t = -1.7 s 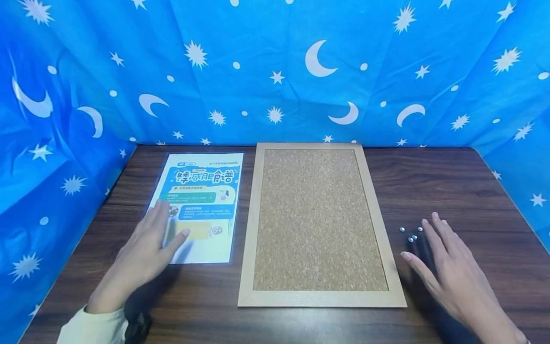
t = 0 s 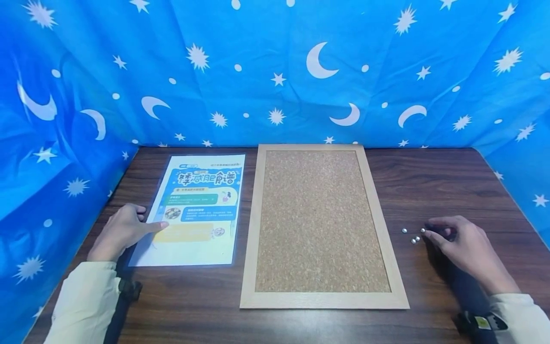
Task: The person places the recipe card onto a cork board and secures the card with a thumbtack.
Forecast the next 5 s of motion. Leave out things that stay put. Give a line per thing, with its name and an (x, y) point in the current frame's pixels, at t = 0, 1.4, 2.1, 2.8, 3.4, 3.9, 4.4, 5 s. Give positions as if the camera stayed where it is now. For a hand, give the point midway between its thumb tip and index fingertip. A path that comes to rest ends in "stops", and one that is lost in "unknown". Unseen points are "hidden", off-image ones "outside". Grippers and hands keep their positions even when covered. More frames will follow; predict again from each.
laminated recipe card: (197, 205) (196, 207) (182, 193) (224, 185) (277, 198) (306, 205) (313, 206) (313, 210)
silver thumbtack: (423, 230) (423, 230) (423, 230) (420, 230) (421, 219) (405, 211) (383, 207) (351, 201)
left hand: (144, 218) (142, 216) (129, 204) (165, 194) (216, 205) (247, 210) (258, 213) (256, 219)
right hand: (410, 227) (412, 224) (413, 224) (406, 229) (408, 219) (391, 212) (371, 206) (340, 203)

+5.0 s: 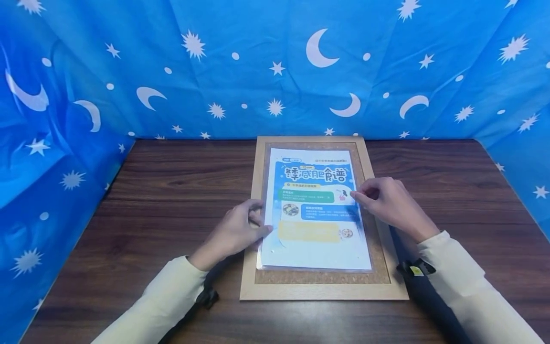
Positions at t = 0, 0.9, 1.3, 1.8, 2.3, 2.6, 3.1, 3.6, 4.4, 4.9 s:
silver thumbtack: (352, 194) (296, 175) (283, 165) (278, 161) stops
left hand: (256, 213) (260, 216) (274, 224) unknown
right hand: (340, 196) (285, 174) (273, 164) (267, 160) stops

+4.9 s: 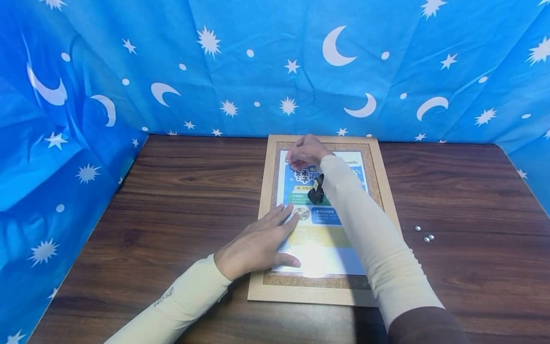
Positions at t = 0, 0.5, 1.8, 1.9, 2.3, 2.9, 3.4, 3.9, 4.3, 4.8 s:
silver thumbtack: (418, 228) (418, 228) (418, 228) (418, 228) (418, 228) (419, 228) (418, 223) (404, 204) (389, 200) (377, 193)
right hand: (277, 158) (277, 158) (298, 159) (306, 161) (356, 175) (405, 221) (404, 221) (389, 204) (376, 199) (365, 193)

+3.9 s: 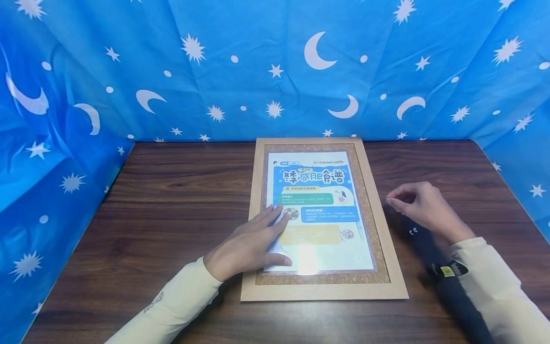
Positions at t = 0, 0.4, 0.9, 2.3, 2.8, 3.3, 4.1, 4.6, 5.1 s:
silver thumbtack: (388, 200) (373, 197) (361, 190) (350, 173) (345, 166) (342, 161) stops
right hand: (374, 201) (361, 196) (351, 191) (337, 173) (334, 165) (331, 160) stops

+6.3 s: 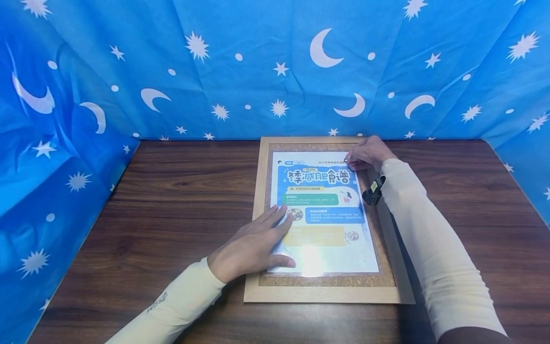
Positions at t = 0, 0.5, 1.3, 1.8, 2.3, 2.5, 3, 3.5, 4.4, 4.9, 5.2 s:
silver thumbtack: hidden hidden hidden hidden (424, 231) (424, 231) (423, 230) (417, 218) (337, 219) (304, 233) (288, 242)
right hand: (335, 158) (335, 158) (341, 159) (370, 173) (405, 214) (411, 224) (409, 232) (403, 218) (325, 219) (295, 231) (280, 243)

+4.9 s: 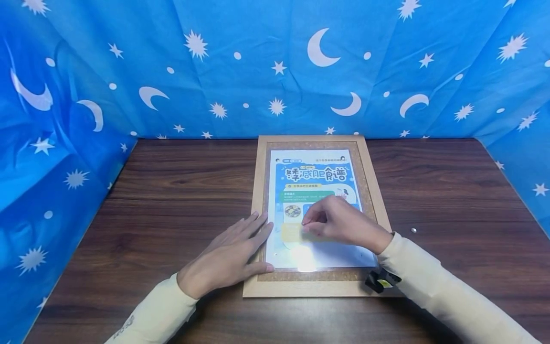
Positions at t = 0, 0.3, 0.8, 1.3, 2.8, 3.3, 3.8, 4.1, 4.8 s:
silver thumbtack: (302, 229) (287, 238) (279, 244) (274, 249) (275, 254) stops
right hand: (293, 228) (279, 239) (272, 246) (264, 247) (271, 249) stops

